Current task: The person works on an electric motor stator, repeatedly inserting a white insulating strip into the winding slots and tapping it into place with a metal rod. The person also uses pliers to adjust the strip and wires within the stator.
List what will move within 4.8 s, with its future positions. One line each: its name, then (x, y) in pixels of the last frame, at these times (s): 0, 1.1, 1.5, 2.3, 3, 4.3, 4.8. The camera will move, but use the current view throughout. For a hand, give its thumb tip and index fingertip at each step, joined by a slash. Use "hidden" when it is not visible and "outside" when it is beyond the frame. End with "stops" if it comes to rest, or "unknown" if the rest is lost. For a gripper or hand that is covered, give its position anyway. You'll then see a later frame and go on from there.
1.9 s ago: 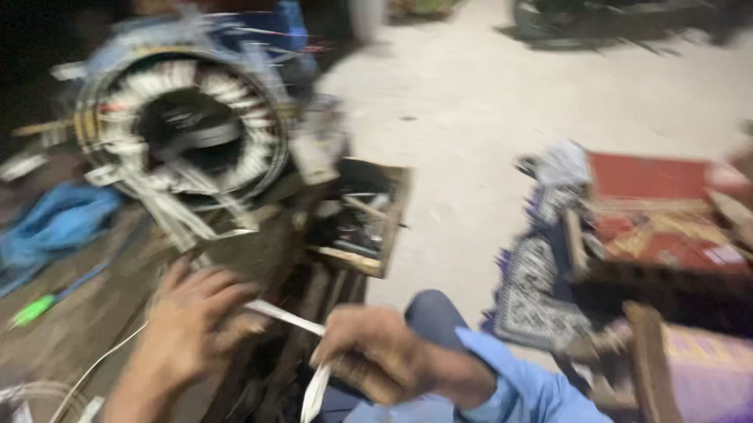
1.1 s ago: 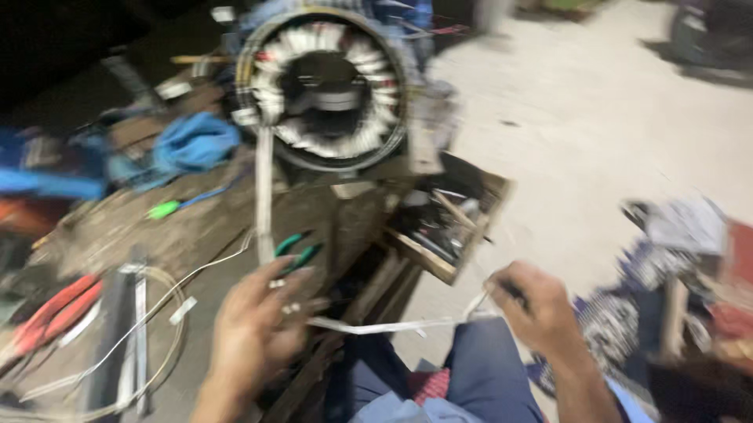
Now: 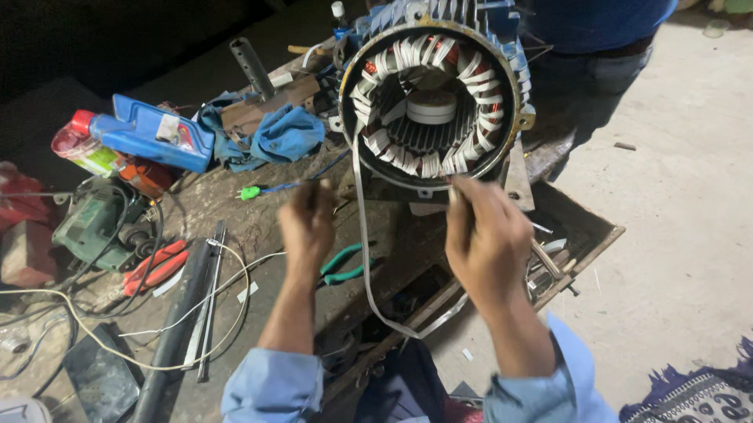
white insulating strip: (376, 311) (381, 304) (390, 289) (404, 314) (429, 239) (401, 264) (298, 225)
left hand: (327, 183)/(334, 194) (373, 215)/(378, 208) (330, 179)/(326, 166) (302, 239)/(325, 225) (344, 371)/(373, 343) (265, 216)/(243, 191) (292, 184)/(311, 194)
right hand: (455, 193)/(457, 185) (405, 125)/(406, 121) (405, 130)/(407, 103) (426, 268)/(410, 255) (429, 257)/(415, 258) (392, 307)/(382, 297) (391, 259)/(397, 238)

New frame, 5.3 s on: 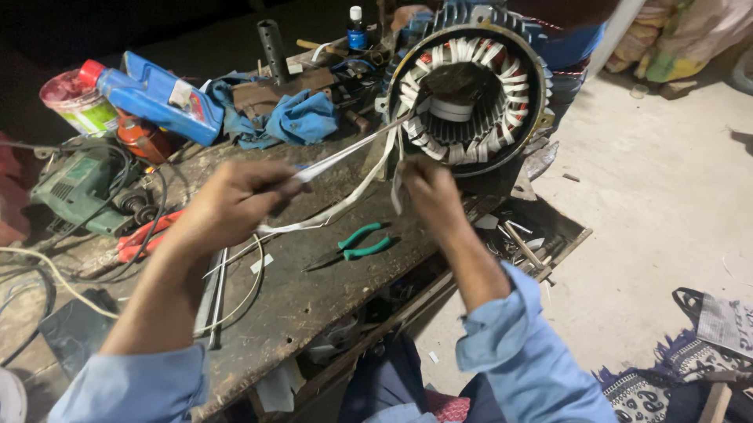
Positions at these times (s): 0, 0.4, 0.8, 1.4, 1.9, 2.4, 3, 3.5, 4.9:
white insulating strip: (324, 176) (339, 149) (375, 153) (371, 134) (385, 138) (383, 119) (381, 123) (388, 121) (352, 171)
left hand: (289, 193)/(303, 186) (278, 186)/(259, 158) (392, 142)/(389, 121) (367, 106)/(367, 105) (379, 127)/(386, 124) (381, 124)/(380, 111) (386, 115)/(388, 119) (373, 118)/(374, 100) (384, 68)/(404, 75)
right hand: (404, 172)/(395, 181) (413, 134)/(410, 134) (408, 164)/(402, 156) (369, 135)/(361, 137) (399, 158)/(390, 150) (405, 109)/(400, 108) (393, 135)/(403, 116) (406, 140)/(414, 135) (470, 93)/(472, 87)

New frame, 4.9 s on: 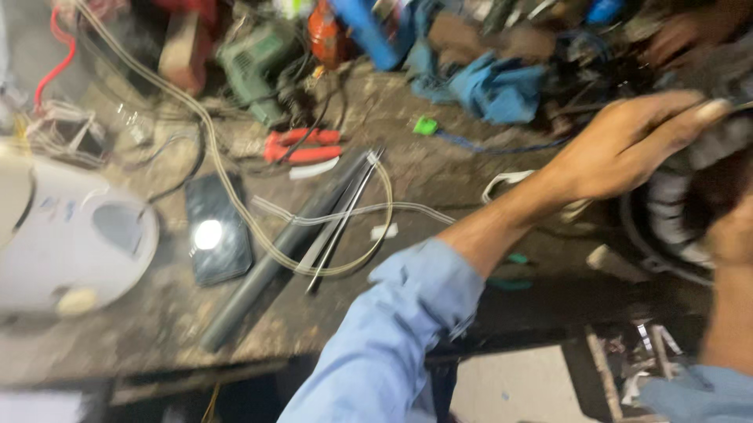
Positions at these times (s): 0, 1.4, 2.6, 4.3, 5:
white insulating strip: (518, 182) (664, 251) (645, 230) (631, 298) (631, 298)
left hand: (710, 117)/(716, 131) (720, 187)/(723, 173) (620, 120)/(623, 118) unknown
right hand: outside (745, 210)/(737, 190) (733, 239)/(746, 258) outside outside

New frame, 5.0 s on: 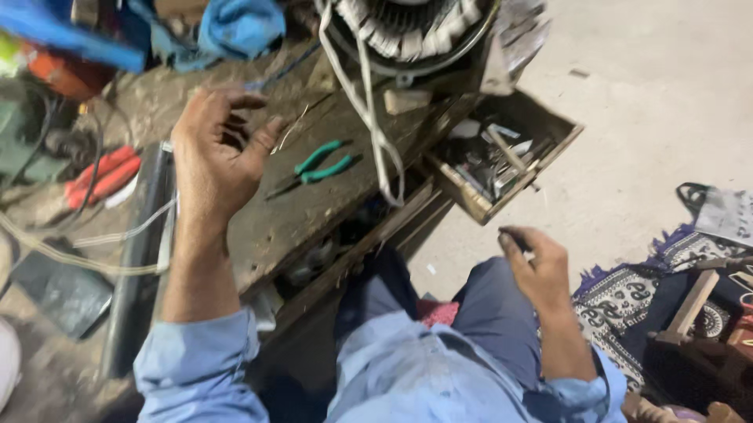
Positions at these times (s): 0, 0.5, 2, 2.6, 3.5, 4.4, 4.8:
white insulating strip: (371, 123) (371, 123) (371, 123) (371, 123) (371, 123) (367, 123) (341, 107)
small hammer with metal rod handle: hidden hidden outside (319, 164) (334, 183) (419, 30) (410, 20)
left hand: (278, 124)/(256, 106) (322, 241)/(311, 236) (227, 40)/(217, 49) (293, 110)/(290, 104) (317, 121)/(296, 58) (366, 46)/outside (327, 13)/(311, 6)
right hand: (507, 240)/(507, 231) (408, 245)/(408, 229) (407, 153)/(408, 135) (361, 159)/(359, 136) (335, 199)/(346, 182) (416, 76)/(400, 99) (387, 80)/(367, 98)

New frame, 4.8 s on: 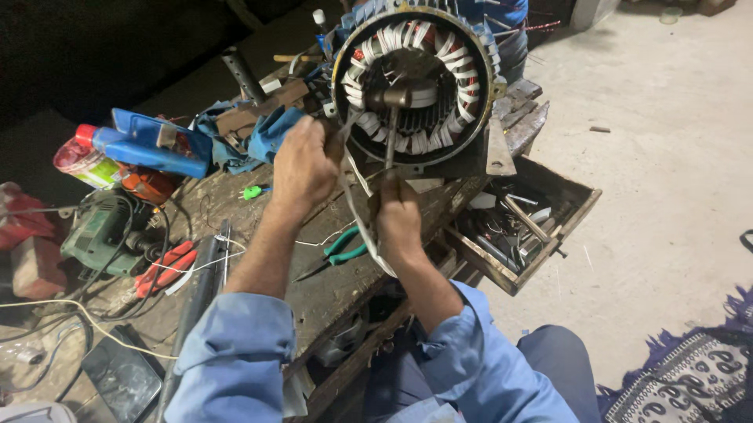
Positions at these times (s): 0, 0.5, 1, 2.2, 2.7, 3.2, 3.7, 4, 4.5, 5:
white insulating strip: (356, 206) (348, 201) (333, 194) (305, 204) (135, 160) (169, 204) (233, 166) (250, 173) (392, 141) (385, 197)
small hammer with metal rod handle: (391, 147) (423, 142) (403, 149) (415, 161) (423, 213) (408, 220) stops
left hand: (339, 139)/(326, 136) (335, 126)/(344, 140) (313, 122)/(330, 129) (289, 130)/(304, 142) (29, 194)/(91, 201) (40, 261)/(118, 238) (211, 196)/(196, 173) (226, 136)/(190, 133) (304, 129)/(309, 129) (343, 144)/(335, 129)
right hand: (393, 179)/(377, 195) (400, 174)/(385, 194) (393, 181)/(386, 204) (390, 189)/(405, 191) (414, 231)/(419, 223) (358, 119)/(352, 98) (354, 116)/(349, 117) (357, 115)/(351, 108) (467, 219)/(479, 202) (461, 281)/(442, 277)

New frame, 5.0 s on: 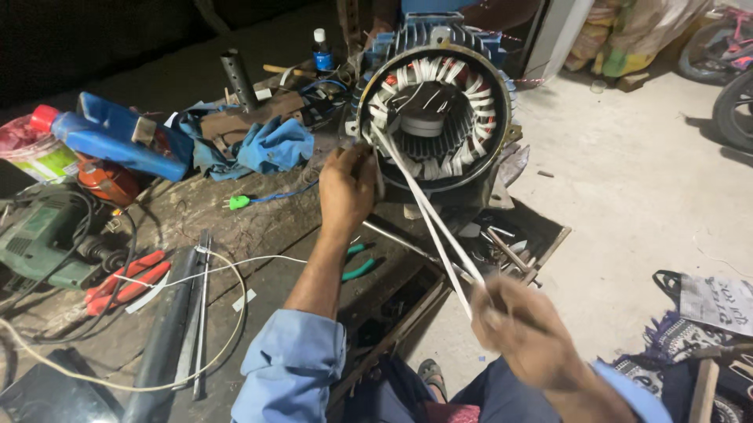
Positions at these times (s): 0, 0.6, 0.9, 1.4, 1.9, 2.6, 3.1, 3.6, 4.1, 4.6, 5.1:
white insulating strip: (429, 217) (438, 223) (437, 228) (428, 238) (429, 235) (336, 175) (333, 169) (333, 156) (389, 125) (469, 192) (478, 206)
left hand: (373, 161)/(367, 145) (395, 162)/(389, 155) (390, 162)/(382, 161) (390, 164)/(382, 158) (392, 164)/(383, 152) (372, 129)/(374, 126) (367, 126)/(368, 119) (366, 119)/(369, 118) (373, 126)/(378, 123) (370, 134)/(364, 123) (396, 146)/(389, 134)
right hand: (508, 301)/(486, 297) (525, 335)/(494, 327) (519, 356)/(490, 355) (494, 371)/(475, 364) (441, 391)/(436, 373) (394, 124)/(393, 108) (393, 126)/(387, 122) (403, 147)/(405, 135) (444, 171)/(462, 172) (594, 308)/(574, 299) (640, 344)/(589, 327)

